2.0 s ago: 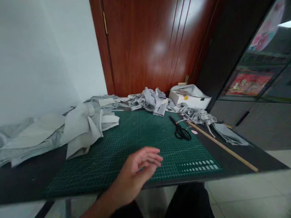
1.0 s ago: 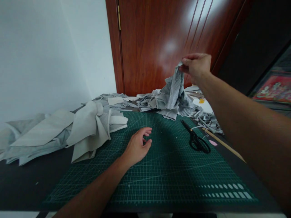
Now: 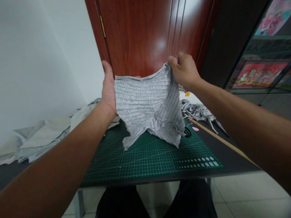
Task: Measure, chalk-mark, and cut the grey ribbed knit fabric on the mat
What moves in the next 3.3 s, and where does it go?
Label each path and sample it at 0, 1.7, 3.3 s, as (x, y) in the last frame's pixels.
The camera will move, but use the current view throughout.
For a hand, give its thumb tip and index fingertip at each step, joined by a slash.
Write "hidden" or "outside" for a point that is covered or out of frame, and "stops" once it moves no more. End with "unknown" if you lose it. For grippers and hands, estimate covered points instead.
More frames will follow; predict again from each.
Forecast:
grey ribbed knit fabric: (150, 106) (149, 151) (152, 156)
left hand: (131, 68)/(139, 82) (109, 142)/(116, 136) (124, 128)/(123, 129)
right hand: (168, 58)/(175, 65) (195, 147)/(196, 151) unknown

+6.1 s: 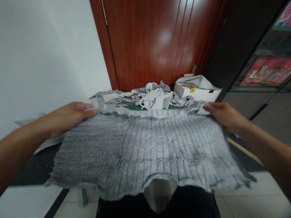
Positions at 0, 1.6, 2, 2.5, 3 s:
grey ribbed knit fabric: (148, 148) (148, 157) (149, 160) (142, 150) (142, 150)
wooden ruler: (236, 145) hidden (222, 122) (190, 115) (188, 118)
black scissors: (185, 120) (185, 120) (185, 120) (189, 125) hidden
left hand: (99, 109)/(99, 116) (176, 144)/(177, 131) (170, 150)/(175, 138) (169, 151)/(175, 137) (170, 146)/(176, 131)

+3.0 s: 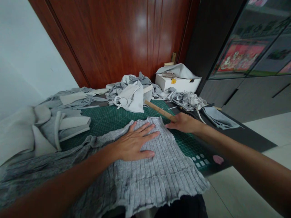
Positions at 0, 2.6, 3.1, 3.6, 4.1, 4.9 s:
wooden ruler: (170, 117) hidden hidden (159, 140) (137, 124) (152, 125)

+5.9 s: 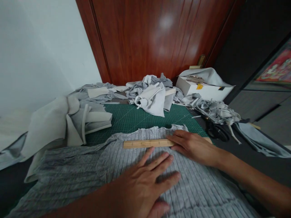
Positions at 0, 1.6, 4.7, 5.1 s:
grey ribbed knit fabric: (134, 173) (143, 159) (127, 169) (127, 169)
wooden ruler: (167, 143) (165, 136) (158, 138) (158, 138)
left hand: (168, 206)/(180, 176) (156, 167)/(165, 153) (161, 171)/(163, 146) (165, 179)/(163, 148)
right hand: (172, 144)/(166, 139) (185, 124)/(189, 128) (271, 191)/(275, 193) (233, 155)/(236, 158)

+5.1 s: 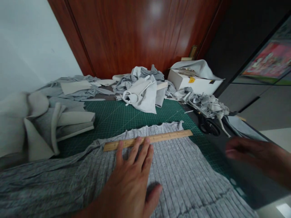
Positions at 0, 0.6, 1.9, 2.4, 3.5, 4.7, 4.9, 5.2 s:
pink tailor's chalk: hidden (120, 132) (106, 142) (109, 143) (121, 130) (117, 138) (109, 140) (111, 140)
left hand: (158, 186)/(156, 150) (161, 189)/(154, 149) (167, 190)/(155, 150) (169, 197)/(155, 149) (162, 182)/(154, 149) (122, 175)/(126, 147) (122, 176)/(126, 148) (123, 178)/(126, 148)
right hand: (226, 151)/(229, 154) (116, 136)/(119, 139) (106, 143)/(107, 145) (111, 143)/(112, 147) (116, 130)/(124, 130) (114, 138)/(119, 142) (108, 139)/(111, 144) (110, 139)/(111, 145)

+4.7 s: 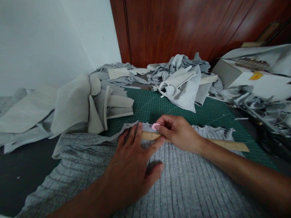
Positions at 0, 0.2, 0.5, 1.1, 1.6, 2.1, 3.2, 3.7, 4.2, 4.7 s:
pink tailor's chalk: (156, 127) (148, 126) (149, 127) (155, 123) (154, 119) (153, 123) (148, 126) (160, 125) (161, 128) (165, 129)
left hand: (156, 163)/(163, 138) (157, 164)/(162, 139) (157, 166)/(162, 139) (157, 165)/(162, 136) (154, 159)/(160, 135) (157, 162)/(157, 138) (161, 170)/(164, 140) stops
right hand: (153, 126)/(156, 131) (147, 126)/(149, 131) (149, 126)/(148, 132) (153, 123)/(152, 126) (152, 120)/(152, 123) (151, 122)/(152, 127) (148, 125)/(147, 131) (162, 124)/(160, 130) (162, 127)/(161, 134) (166, 128)/(166, 134)

